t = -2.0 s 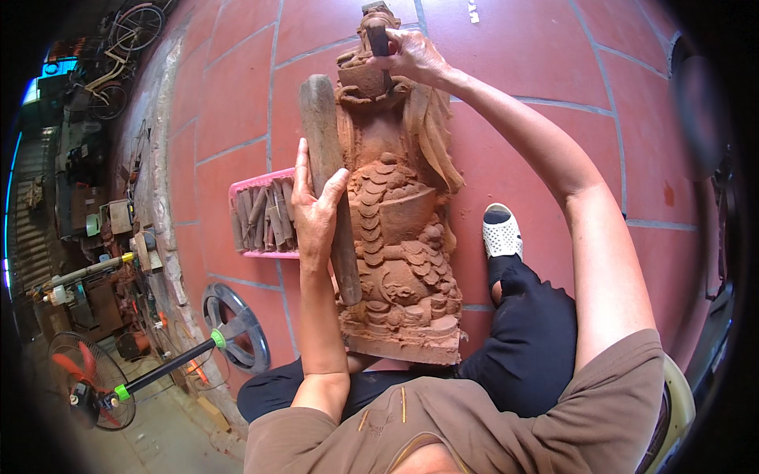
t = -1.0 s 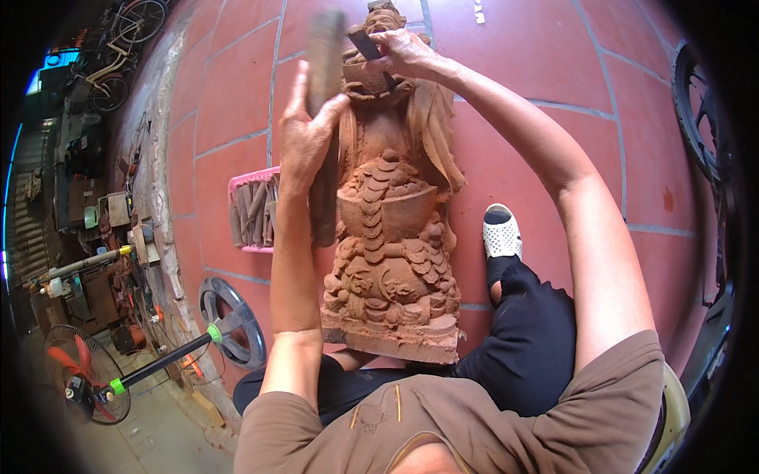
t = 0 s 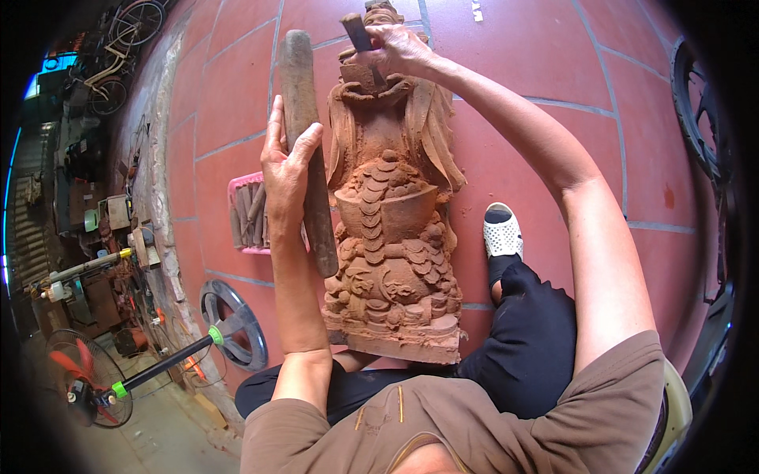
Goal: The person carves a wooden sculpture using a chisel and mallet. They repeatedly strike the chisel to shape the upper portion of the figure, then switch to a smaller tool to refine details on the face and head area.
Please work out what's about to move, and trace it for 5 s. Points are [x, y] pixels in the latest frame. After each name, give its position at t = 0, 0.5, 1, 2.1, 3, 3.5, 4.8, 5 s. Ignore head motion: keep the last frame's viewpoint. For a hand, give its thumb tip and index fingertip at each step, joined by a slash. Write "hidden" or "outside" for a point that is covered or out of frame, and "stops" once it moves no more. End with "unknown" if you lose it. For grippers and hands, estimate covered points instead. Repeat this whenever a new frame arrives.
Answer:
long wooden mallet stick: [308, 154] [308, 125] [315, 126] [298, 118] [292, 135] [297, 120] [297, 118] [309, 110]
left hand: [317, 126]/[283, 103] [324, 96]/[282, 65] [335, 105]/[299, 68] [320, 78]/[287, 47] [301, 102]/[270, 77] [312, 75]/[288, 55] [311, 69]/[276, 41] [325, 77]/[293, 46]
right hand: [352, 61]/[360, 45] [355, 73]/[358, 56] [357, 75]/[363, 58] [357, 72]/[365, 62] [341, 56]/[355, 49] [339, 60]/[352, 48] stops

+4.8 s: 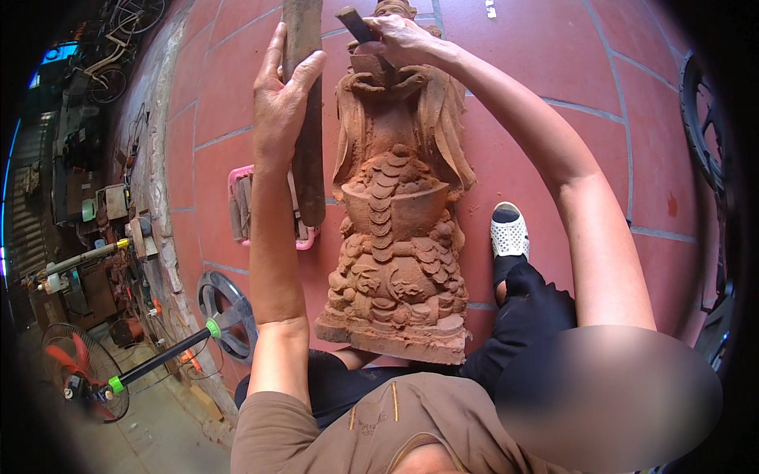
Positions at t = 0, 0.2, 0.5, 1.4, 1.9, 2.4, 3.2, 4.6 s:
long wooden mallet stick: [306, 107] [318, 100] [311, 103] [303, 101] [295, 114] [305, 106] [315, 115] [306, 123]
dark metal chisel: [364, 38] [362, 31] [358, 32] [358, 49] [369, 31] [379, 43] [372, 44] [365, 49]
left hand: [324, 56]/[286, 26] [337, 65]/[303, 32] [326, 60]/[292, 33] [327, 65]/[296, 38] [307, 73]/[272, 50] [317, 62]/[279, 36] [338, 76]/[308, 44] [330, 99]/[298, 64]
right hand: [356, 48]/[366, 35] [353, 47]/[361, 34] [351, 49]/[361, 36] [359, 62]/[366, 51] [357, 42]/[364, 30] [369, 54]/[375, 42] [369, 57]/[372, 47] [357, 64]/[363, 45]

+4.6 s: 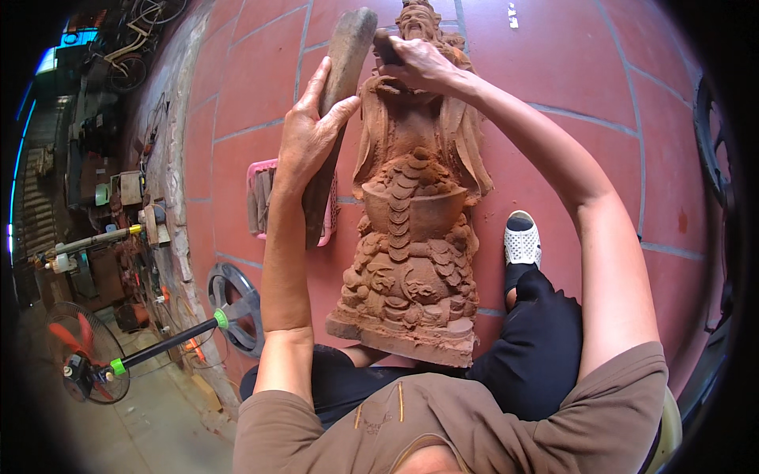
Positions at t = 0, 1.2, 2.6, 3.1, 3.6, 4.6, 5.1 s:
long wooden mallet stick: [331, 122] [364, 202] [399, 242] stops
dark metal chisel: [389, 53] [366, 77] [347, 106] [369, 108] [368, 103] [366, 92] [354, 83]
left hand: [355, 100]/[325, 64] [371, 178]/[343, 154] [371, 97]/[354, 85] [363, 116]/[365, 101] [362, 99]/[362, 101] [356, 100]/[355, 100] [346, 94]/[350, 87]
right hand: [381, 68]/[387, 50] [367, 88]/[361, 71] [374, 109]/[363, 94] [419, 94]/[414, 61] stops

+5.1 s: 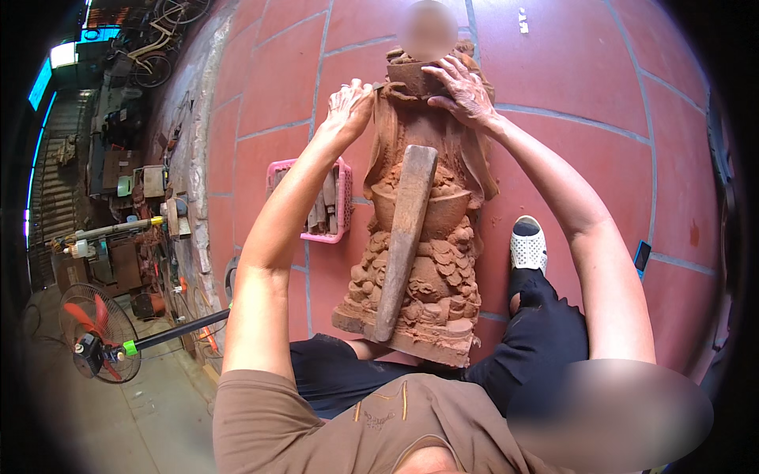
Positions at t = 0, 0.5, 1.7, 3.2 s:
dark metal chisel: [371, 88] hidden [379, 111] [379, 107]
left hand: [362, 98]/[367, 91] [367, 104]/[368, 106] [381, 127]/[371, 110] [375, 111]/[377, 107]

